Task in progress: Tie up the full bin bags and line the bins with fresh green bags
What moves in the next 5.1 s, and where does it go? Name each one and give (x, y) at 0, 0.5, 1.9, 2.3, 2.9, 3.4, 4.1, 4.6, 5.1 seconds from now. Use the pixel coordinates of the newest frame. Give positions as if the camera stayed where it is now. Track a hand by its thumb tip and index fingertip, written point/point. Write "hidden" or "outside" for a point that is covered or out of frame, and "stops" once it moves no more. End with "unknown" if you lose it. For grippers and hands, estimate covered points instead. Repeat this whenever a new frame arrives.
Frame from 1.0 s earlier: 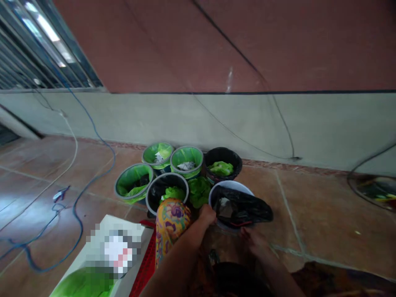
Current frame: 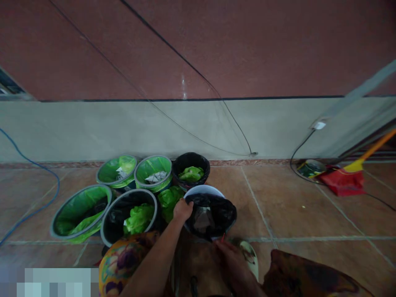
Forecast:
left hand: (191, 204)/(186, 204) (192, 204)/(198, 195) unknown
right hand: (215, 242)/(215, 249) (224, 243)/(227, 240) (213, 191)/(209, 190) (220, 183)/(216, 182) (212, 182)/(209, 178) (203, 186)/(205, 196) (221, 206)/(224, 207) (210, 188)/(208, 194) (210, 184)/(209, 191)

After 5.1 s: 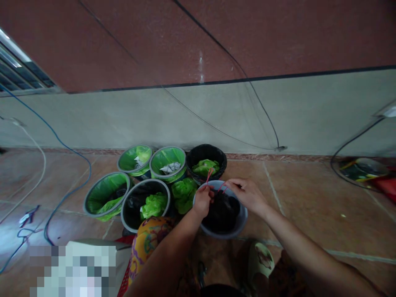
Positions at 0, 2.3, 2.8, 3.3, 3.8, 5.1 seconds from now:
black bin bag with red drawstring: (221, 211) (215, 202) (219, 210) (226, 211) (224, 215) (228, 209)
left hand: (209, 186)/(212, 189) (236, 201)/(241, 209) (228, 196)/(231, 200) (221, 191)/(226, 195) (228, 194)/(231, 198) (228, 189)/(229, 186)

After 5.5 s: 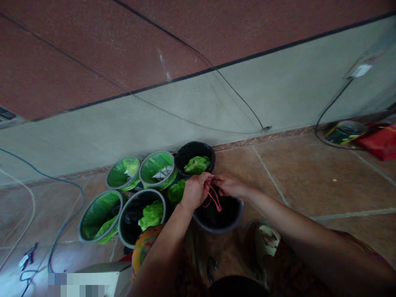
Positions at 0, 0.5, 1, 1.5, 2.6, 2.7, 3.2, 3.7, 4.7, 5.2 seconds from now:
left hand: (207, 185)/(213, 180) (208, 181)/(211, 182) (206, 175)/(204, 184) (219, 183)/(216, 183) (215, 182)/(213, 183) (215, 183)/(213, 183) (211, 184)/(216, 183) (211, 179)/(213, 178) stops
right hand: (211, 184)/(209, 188) (214, 179)/(210, 181) (217, 177)/(214, 180) (213, 180)/(214, 181) (215, 185)/(219, 188) (216, 186)/(219, 189) (216, 179)/(217, 183) (212, 183)/(215, 188) (216, 177)/(215, 182) (217, 178)/(215, 182)

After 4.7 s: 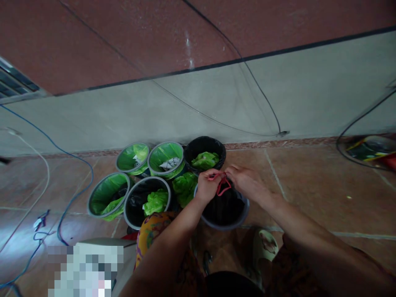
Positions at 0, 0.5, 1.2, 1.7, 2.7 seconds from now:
left hand: (225, 175)/(225, 175) (224, 174)/(223, 175) (221, 174)/(221, 179) (220, 176)/(222, 179) (214, 188)/(218, 185)

